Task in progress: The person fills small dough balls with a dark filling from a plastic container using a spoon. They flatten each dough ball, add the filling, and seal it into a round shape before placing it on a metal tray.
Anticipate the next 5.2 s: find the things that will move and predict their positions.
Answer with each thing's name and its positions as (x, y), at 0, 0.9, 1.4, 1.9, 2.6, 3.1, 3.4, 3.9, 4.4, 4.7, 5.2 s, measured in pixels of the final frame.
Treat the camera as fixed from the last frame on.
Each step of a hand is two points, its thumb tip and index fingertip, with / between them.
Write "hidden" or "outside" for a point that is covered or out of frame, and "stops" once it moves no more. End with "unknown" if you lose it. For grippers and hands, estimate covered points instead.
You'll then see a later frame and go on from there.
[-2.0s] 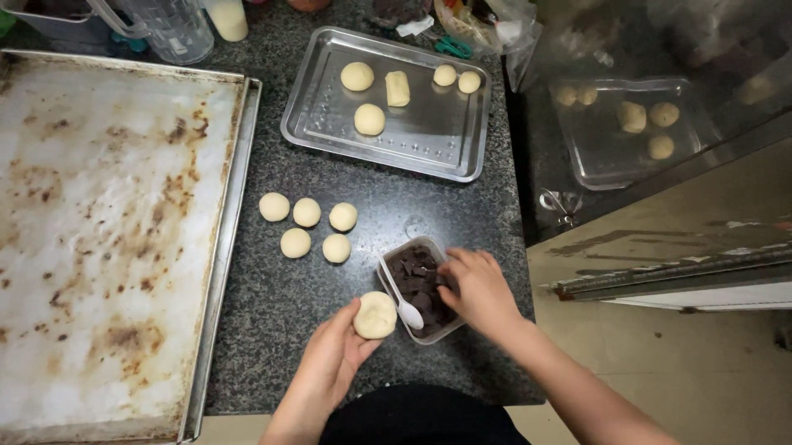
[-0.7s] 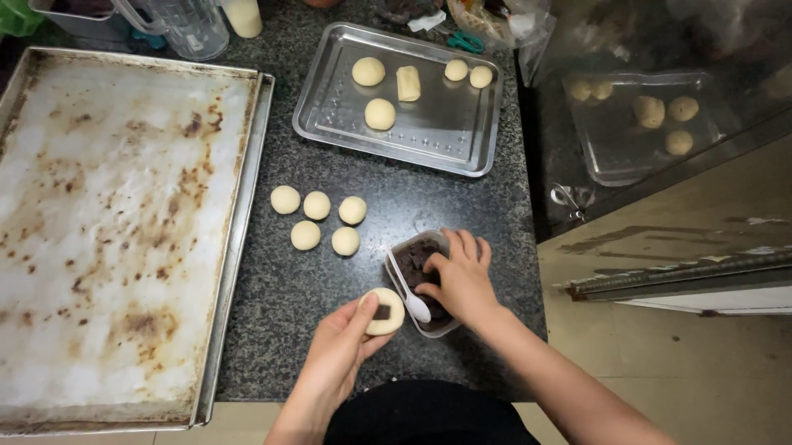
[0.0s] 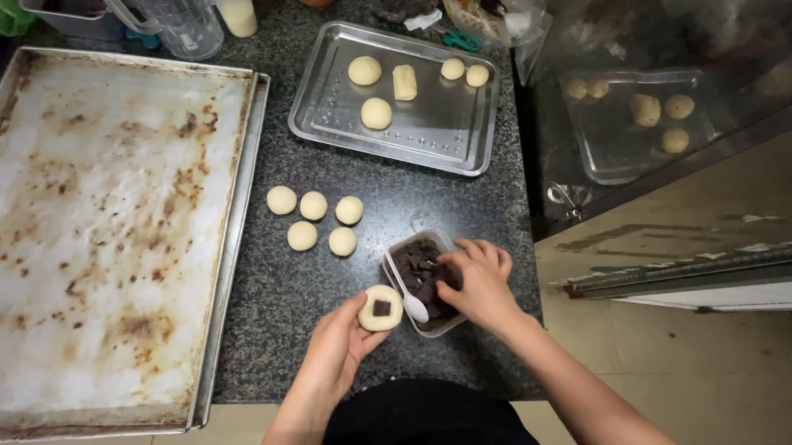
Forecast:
filled dough ball: (380, 309) (385, 309) (379, 310) (379, 307) (381, 298) (392, 310) (393, 309) (388, 314) (410, 270) (408, 288) (388, 301)
square chocolate piece: (381, 308) (387, 308) (379, 310) (382, 305) (387, 301) (395, 313) (399, 303) (405, 286) (412, 269) hidden hidden
left hand: (362, 296)/(377, 292) (369, 299)/(383, 296) (363, 302)/(374, 297) (365, 302)/(377, 295) (383, 299)/(385, 279) (388, 311)/(394, 284) (390, 313)/(393, 278) (382, 317)/(382, 261) (396, 266)/(412, 246) (401, 265)/(425, 276) (389, 259)/(387, 302)
right hand: (439, 285)/(439, 263) (440, 261)/(438, 262) (419, 285)/(425, 274) (422, 275)/(420, 275) (409, 290)/(407, 287) (409, 323)/(400, 295) (398, 326)/(406, 303) (391, 338)/(382, 284) (414, 293)/(413, 239) (415, 294)/(421, 290) (386, 307)/(403, 304)

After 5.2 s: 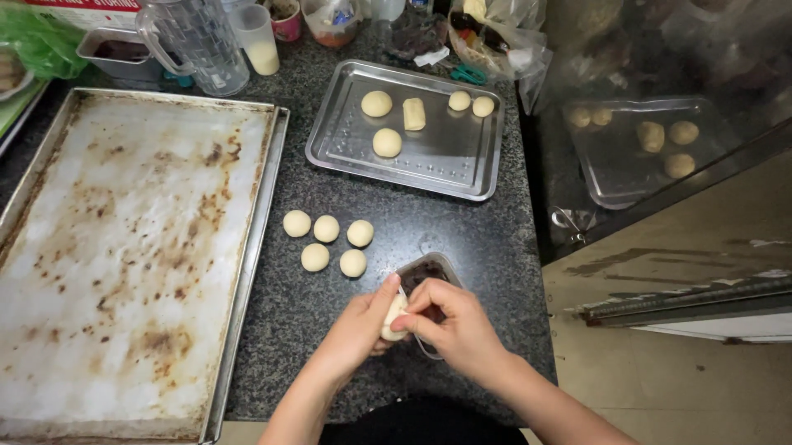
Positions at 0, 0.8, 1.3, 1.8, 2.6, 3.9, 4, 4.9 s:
filled dough ball: (395, 318) (391, 310) (376, 316) (287, 261) (295, 272) (442, 290) (440, 294) (435, 302)
plastic container of chocolate with spoon: (433, 294) (433, 294) (433, 294) (424, 284) (296, 54) (305, 58) stops
left hand: (396, 278)/(394, 319) (388, 269)/(396, 312) (396, 320)/(393, 307) (304, 265)/(282, 247) (300, 266)/(292, 260) (442, 307)/(432, 266) (441, 326)/(432, 268) (337, 298)/(322, 279)
right hand: (392, 323)/(409, 321) (398, 305)/(397, 306) (390, 345)/(405, 305) (463, 280)/(455, 278) (317, 82)/(320, 78) (441, 292)/(439, 277) (433, 300)/(431, 281) (427, 320)/(420, 314)

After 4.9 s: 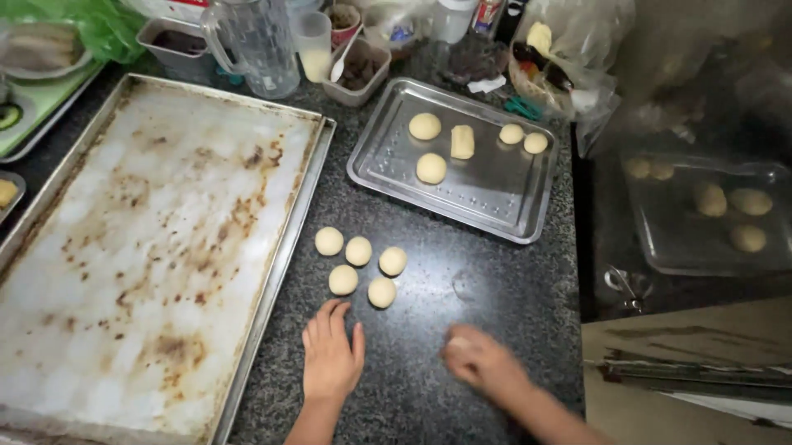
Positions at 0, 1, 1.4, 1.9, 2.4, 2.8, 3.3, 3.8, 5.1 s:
filled dough ball: (460, 347) (447, 305) (451, 313) (441, 333) (442, 336) (442, 335) (442, 335) (430, 334) (144, 363)
left hand: (359, 328)/(346, 306) (360, 328)/(348, 307) (361, 328)/(348, 306) (360, 327)/(348, 307) (361, 327)/(349, 309) (360, 327)/(348, 308) (380, 343)/(372, 319) (440, 352)/(428, 318) (162, 363)/(99, 356)
right hand: (449, 366)/(443, 358) (435, 306)/(432, 288) (438, 316)/(443, 292) (437, 358)/(450, 312) (440, 355)/(440, 332) (431, 360)/(451, 307) (485, 317)/(514, 292) (481, 315)/(496, 294) (465, 319)/(485, 295)

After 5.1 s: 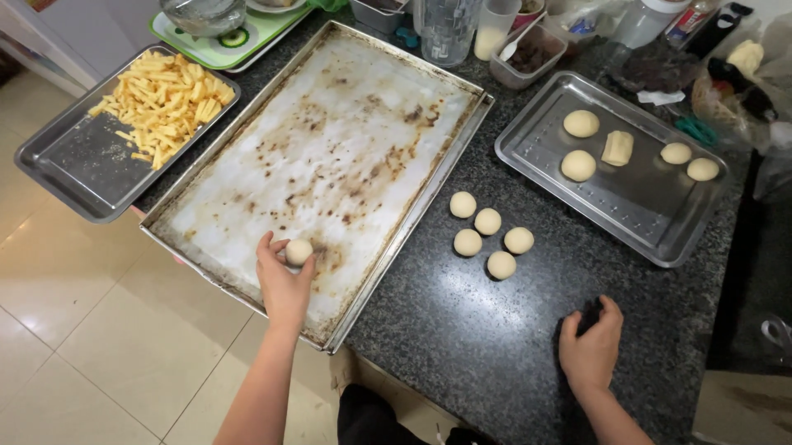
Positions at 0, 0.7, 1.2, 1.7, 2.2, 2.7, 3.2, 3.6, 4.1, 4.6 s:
round dough ball: (501, 265) (501, 265) (501, 262) (579, 328) (582, 320) (560, 303) (550, 325) (556, 302) (550, 312) (552, 327)
left hand: (312, 256)/(271, 235) (325, 247)/(268, 224) (455, 283)/(449, 255) (461, 279)/(448, 254) (461, 280)/(448, 255) (462, 280)/(451, 254) (461, 279)/(450, 255) (461, 279)/(450, 255) (461, 279)/(450, 254) (487, 306)/(488, 278)
right hand: (578, 313)/(604, 298) (578, 315)/(605, 298) (485, 272)/(504, 250) (562, 327)/(581, 314) (561, 314)/(563, 301) (542, 296)/(541, 282) (533, 316)/(528, 303) (539, 295)/(537, 283) (521, 316)/(558, 282) (608, 282)/(633, 270)

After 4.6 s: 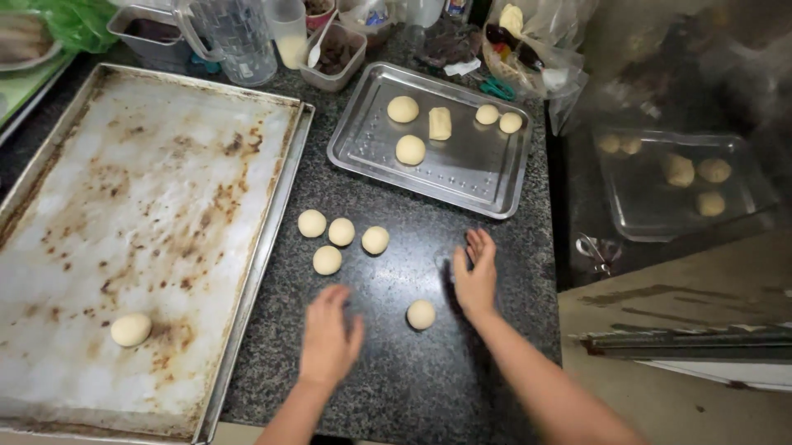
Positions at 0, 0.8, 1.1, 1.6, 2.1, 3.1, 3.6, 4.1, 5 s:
filled dough ball: (130, 329) (130, 329) (131, 328) (132, 327) (133, 326) hidden hidden (145, 323) (145, 323)
round dough ball: (421, 314) (223, 230) (173, 218) (189, 215) (191, 215) stops
round dough ball: (375, 240) (375, 240) (375, 240) (375, 240) (375, 240) (375, 240) (375, 240) (375, 240) (429, 274)
left hand: (357, 318)/(349, 291) (242, 239)/(205, 211) (191, 222)/(145, 194) (207, 217)/(152, 189) (176, 329)/(137, 314) (206, 219)/(171, 199) (213, 224)/(190, 203) (299, 281)/(283, 259) (328, 301)/(304, 276)
right hand: (460, 250)/(477, 232) (444, 251)/(462, 231) (442, 250)/(460, 230) (442, 250)/(461, 230) (444, 251)/(461, 231) (445, 250)/(463, 231) (443, 247)/(462, 229) (438, 255)/(460, 232) (418, 275)/(418, 248)

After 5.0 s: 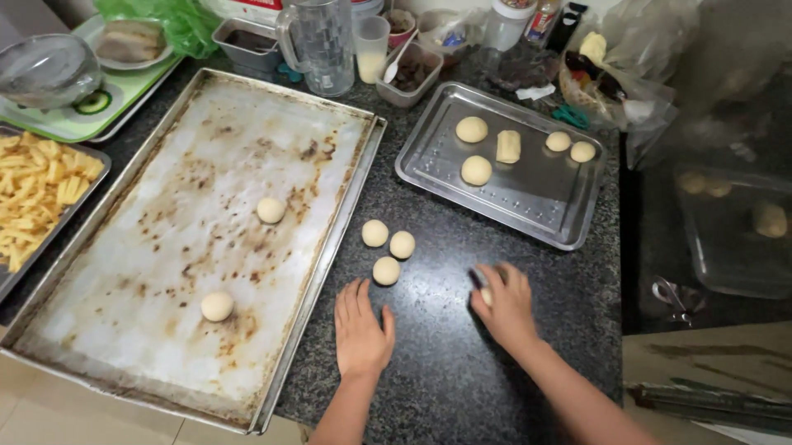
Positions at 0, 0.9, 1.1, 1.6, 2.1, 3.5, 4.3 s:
round dough ball: (486, 295) (494, 306) (474, 328) (478, 333) (476, 330) (339, 183) (306, 133)
left hand: (385, 308)/(365, 281) (386, 309)/(367, 283) (386, 306)/(368, 282) (387, 306)/(370, 282) (387, 306)/(371, 282) (353, 194)/(331, 178) (312, 148)/(297, 130)
right hand: (475, 295)/(478, 268) (480, 307)/(484, 290) (460, 331)/(451, 312) (464, 343)/(465, 322) (463, 365)/(494, 301) (513, 281)/(530, 256) (517, 275)/(529, 251)

